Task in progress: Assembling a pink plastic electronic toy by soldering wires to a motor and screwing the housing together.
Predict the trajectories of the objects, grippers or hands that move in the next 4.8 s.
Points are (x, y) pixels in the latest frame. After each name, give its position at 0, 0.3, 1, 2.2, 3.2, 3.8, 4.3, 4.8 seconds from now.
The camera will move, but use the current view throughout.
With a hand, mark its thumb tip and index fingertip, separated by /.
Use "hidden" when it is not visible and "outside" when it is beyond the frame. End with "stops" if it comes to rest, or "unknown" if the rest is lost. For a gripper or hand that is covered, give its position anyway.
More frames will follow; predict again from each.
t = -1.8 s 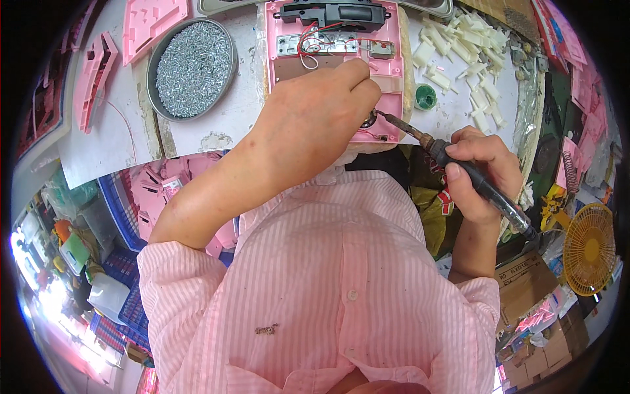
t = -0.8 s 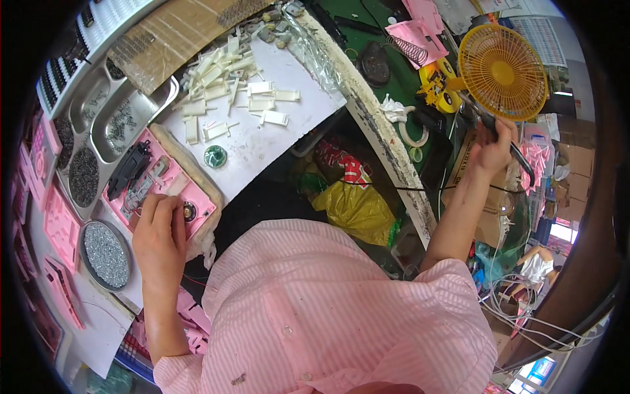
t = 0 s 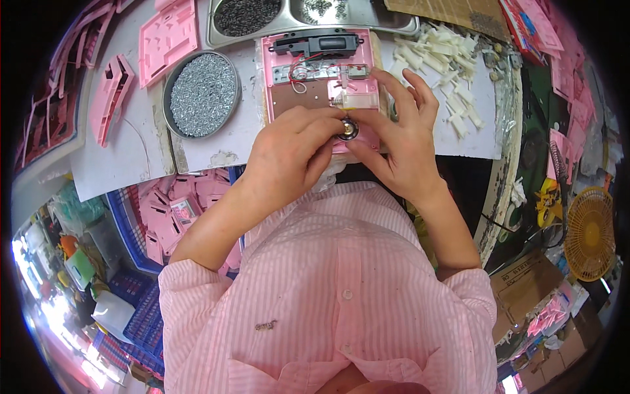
gray electric screwdriver: hidden hidden hidden hidden hidden hidden outside (377, 111)
left hand: (330, 138)/(342, 125) (338, 84)/(350, 64) (326, 85)/(331, 69) (358, 83)/outside (293, 142)/(266, 98) (214, 97)/(210, 95) (268, 111)/(260, 107) (310, 138)/(305, 127)
right hand: (356, 139)/(362, 114) (379, 128)/(389, 107) (369, 75)/(380, 68) unknown

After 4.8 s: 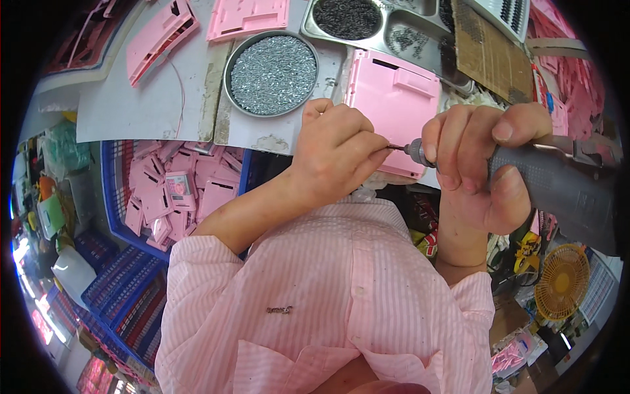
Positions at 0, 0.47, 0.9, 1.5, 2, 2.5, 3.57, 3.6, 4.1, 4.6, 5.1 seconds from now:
gray electric screwdriver: (532, 179) (537, 213) (513, 240) (511, 239) (533, 244) (540, 161) (545, 93) (542, 89) (534, 81) (541, 117) (514, 79)
left hand: (377, 153)/(383, 142) (281, 67)/(273, 64) (306, 69)/(291, 73) (379, 167)/(378, 163) (410, 186)/(413, 178) (404, 136)/(392, 133) (289, 81)/(284, 74) (286, 82)/(280, 77) (281, 62)/(272, 67) (364, 119)/(370, 110) (340, 97)/(340, 80)
right hand: (518, 189)/(505, 125) (505, 205)/(512, 168) (464, 218)/(474, 196) (454, 211)/(469, 194) (519, 259)/(529, 221) (504, 138)/(510, 129) (515, 74)/(513, 61) (510, 69)/(508, 57) (495, 60)/(496, 59) (559, 129)/(544, 83) (507, 72)/(489, 30)

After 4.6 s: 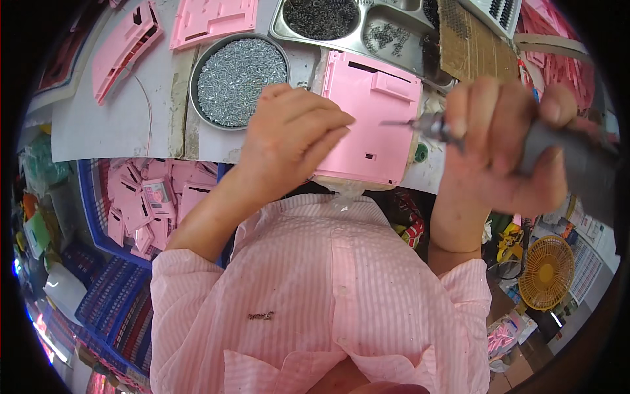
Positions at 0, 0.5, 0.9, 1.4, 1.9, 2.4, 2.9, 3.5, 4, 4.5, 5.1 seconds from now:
pink toy housing with circuit board and speaker: (366, 120) (366, 120) (366, 120) (366, 120) (366, 120) (366, 120) (366, 120) (366, 120) (231, 104) hidden hidden
pink plastic back cover: (367, 118) (367, 118) (367, 118) (367, 118) (367, 118) (367, 118) (367, 118) (367, 118) (232, 98) hidden hidden
gray electric screwdriver: (537, 153) (515, 117) (462, 4) (453, 14) (440, 82) (393, 53) (434, 136) (328, 289) (551, 286) (559, 100) hidden
pink toy housing with dangling red wire: (128, 52) (128, 52) (128, 52) (128, 52) (128, 52) (128, 52) (128, 52) (128, 52) (128, 52) (128, 52) (133, 73)
pink plastic back cover: (121, 46) (121, 46) (121, 46) (121, 46) (121, 46) (121, 46) (121, 46) (121, 46) (121, 46) (121, 46) (128, 69)
left hand: (338, 129)/(343, 120) (311, 106)/(310, 89) (247, 79)/(240, 79) (299, 96)/(299, 87) (323, 121)/(318, 112) (300, 105)/(277, 106) (319, 130)/(319, 119) (305, 90)/(315, 59) (180, 103)/(136, 58) (111, 153)/(79, 161) (97, 87)/(110, 77)
right hand: (555, 166)/(548, 118) (507, 104)/(495, 54) outside outside (434, 90)/(375, 36) (315, 69)/(339, 61) (399, 134)/(364, 88) (302, 213)/(335, 193) (573, 342)/(591, 289) (542, 81)/(522, 24) (302, 119)/(297, 61)

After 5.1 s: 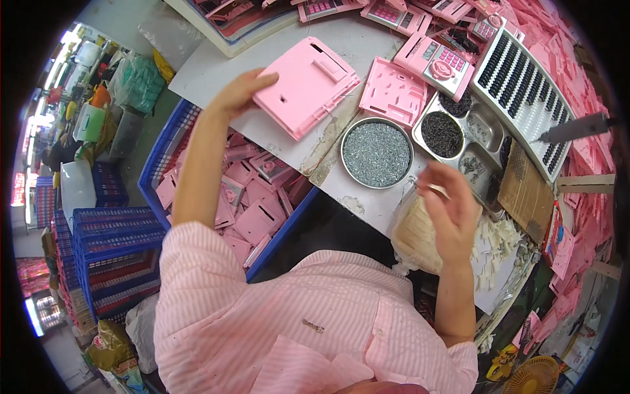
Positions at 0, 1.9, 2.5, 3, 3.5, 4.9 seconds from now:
pink toy housing with dangling red wire: (307, 91) (360, 185) (392, 166) (401, 183) (439, 213) outside
pink plastic back cover: (305, 84) (384, 192) (409, 173) (422, 193) (455, 226) outside
left hand: (278, 74)/(282, 76) (353, 246)/(342, 184) (386, 235)/(358, 172) (386, 248)/(382, 181) (390, 271)/(408, 208) outside
right hand: (423, 197)/(432, 163) (418, 147)/(404, 125) (426, 137)/(405, 124) (426, 137)/(392, 123) (465, 163)/(439, 143) outside

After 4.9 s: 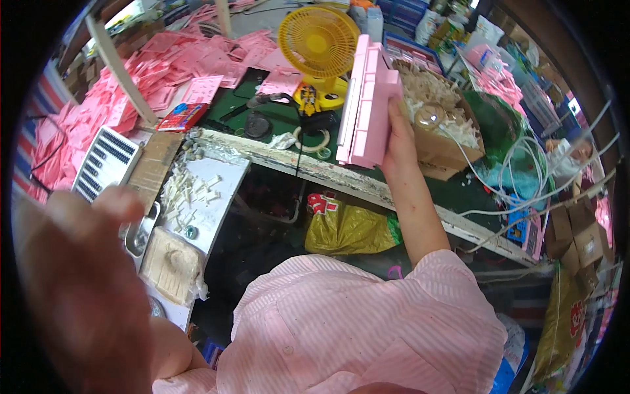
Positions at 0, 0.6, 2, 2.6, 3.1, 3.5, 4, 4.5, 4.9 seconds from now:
pink toy housing with dangling red wire: (354, 100) (245, 164) (179, 208) (164, 246) (273, 170) hidden hidden hidden hidden
pink plastic back cover: (375, 106) (256, 151) (254, 79) (163, 191) (168, 197) (155, 208) (152, 273) (166, 217) (221, 73)
left hand: (101, 256)/(93, 222) (199, 138)/(251, 119) (130, 219)/(153, 182) (131, 259)/(143, 233) (131, 267)/(161, 208) (113, 289)/(145, 217) (120, 335)/(152, 269) (133, 349)/(129, 342) (126, 309)/(119, 316)
right hand: (387, 97)/(368, 90) (256, 151)/(264, 99) (252, 78)/(243, 63) (171, 191)/(159, 178) (307, 132)/(293, 105) (452, 80)/(451, 79) (215, 178)/(209, 156) (158, 201)/(156, 190) (229, 62)/(229, 64)

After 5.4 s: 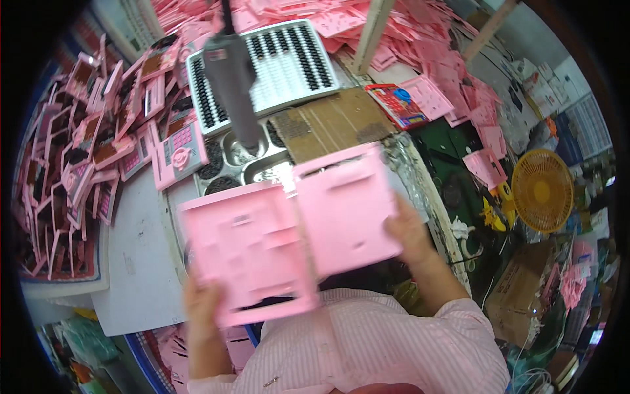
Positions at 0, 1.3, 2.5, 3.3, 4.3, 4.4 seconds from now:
pink plastic back cover: (348, 210) (422, 85) hidden hidden hidden hidden
pink plastic cover with ribbed inner face: (250, 253) (423, 90) hidden hidden hidden hidden
pink toy housing with keypad and dial: (178, 153) (185, 149) (280, 274) (291, 244) (286, 241) (286, 241)
left hand: (208, 277)/(193, 246) (159, 171)/(167, 175) (233, 239)/(233, 222) (279, 273)/(244, 243) (310, 249)/(297, 239) (309, 249)/(297, 239)
right hand: (384, 220)/(380, 182) (435, 84)/(434, 76) (332, 244)/(281, 227) (310, 230)/(310, 210) (317, 182)/(316, 184) (317, 181)/(315, 188)

